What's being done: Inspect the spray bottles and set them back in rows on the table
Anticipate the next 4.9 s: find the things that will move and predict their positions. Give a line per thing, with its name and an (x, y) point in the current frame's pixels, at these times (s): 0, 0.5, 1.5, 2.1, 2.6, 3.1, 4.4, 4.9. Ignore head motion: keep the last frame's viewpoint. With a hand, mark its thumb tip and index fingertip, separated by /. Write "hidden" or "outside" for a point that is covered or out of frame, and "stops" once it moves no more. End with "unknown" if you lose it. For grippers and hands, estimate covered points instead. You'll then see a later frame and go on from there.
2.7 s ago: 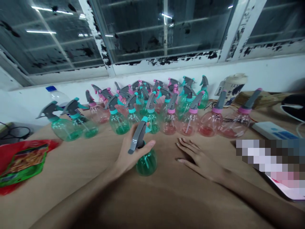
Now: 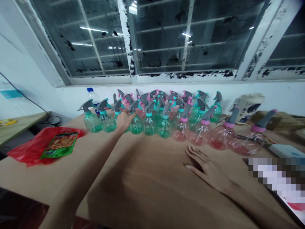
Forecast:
green spray bottle with grey trigger: (136, 120) (133, 139) (151, 155) (154, 154) (157, 153) stops
left hand: (136, 113)/(131, 114) (135, 128)/(127, 134) (150, 154)/(145, 128) unknown

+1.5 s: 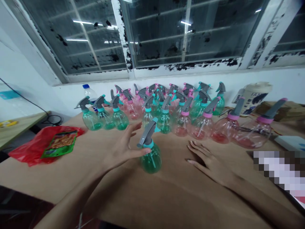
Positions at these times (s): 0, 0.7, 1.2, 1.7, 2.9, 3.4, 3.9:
green spray bottle with grey trigger: (150, 152) (154, 150) (157, 148) stops

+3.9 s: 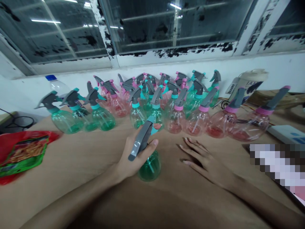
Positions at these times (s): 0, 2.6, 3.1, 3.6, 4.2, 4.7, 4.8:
green spray bottle with grey trigger: (148, 156) (149, 155) (149, 158) (151, 162) (145, 166) (116, 128) (116, 125)
left hand: (157, 139)/(159, 127) (159, 140)/(158, 133) (159, 140)/(158, 128) (158, 141)/(152, 124) (147, 163)/(143, 147) (118, 127)/(113, 125) (117, 123)/(111, 120)

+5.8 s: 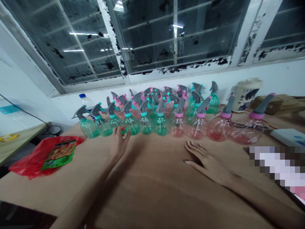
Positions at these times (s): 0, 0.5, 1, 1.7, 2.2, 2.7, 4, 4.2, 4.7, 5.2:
green spray bottle with grey trigger: (145, 120) (145, 120) (144, 134) (180, 152) (202, 165) (205, 166) (191, 150) stops
left hand: (130, 130)/(127, 126) (149, 124)/(138, 121) (147, 139)/(137, 134) (189, 168)/(169, 151) (201, 207)/(189, 165) (176, 170)/(176, 161) (162, 149)/(161, 142) stops
right hand: (188, 163)/(186, 146) (188, 163)/(186, 146) (188, 162)/(185, 145) (198, 155)/(203, 130) (188, 153)/(198, 125) (194, 147)/(190, 133) (185, 136)/(185, 138) (185, 138)/(184, 138) (184, 136)/(185, 139) (183, 140)/(182, 135)

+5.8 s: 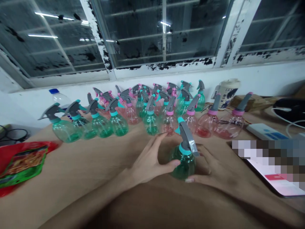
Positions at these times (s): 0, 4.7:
green spray bottle with grey trigger: (184, 156) (149, 154)
left hand: (176, 162)/(167, 133) (158, 140)/(159, 137)
right hand: (187, 176)/(185, 145) (186, 164)/(181, 146)

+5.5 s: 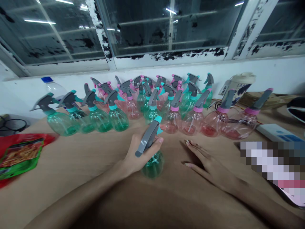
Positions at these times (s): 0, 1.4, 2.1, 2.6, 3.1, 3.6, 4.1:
green spray bottle with grey trigger: (152, 155) (133, 132) (136, 115) stops
green spray bottle with grey trigger: (153, 111) (153, 111) (153, 111) (154, 114) (150, 141) (157, 171) (160, 168)
left hand: (162, 139)/(163, 137) (135, 130)/(130, 127) (132, 117)/(123, 108) (160, 111)/(143, 99) (155, 137)/(145, 127) (167, 171)/(156, 141) (170, 147)/(169, 136)

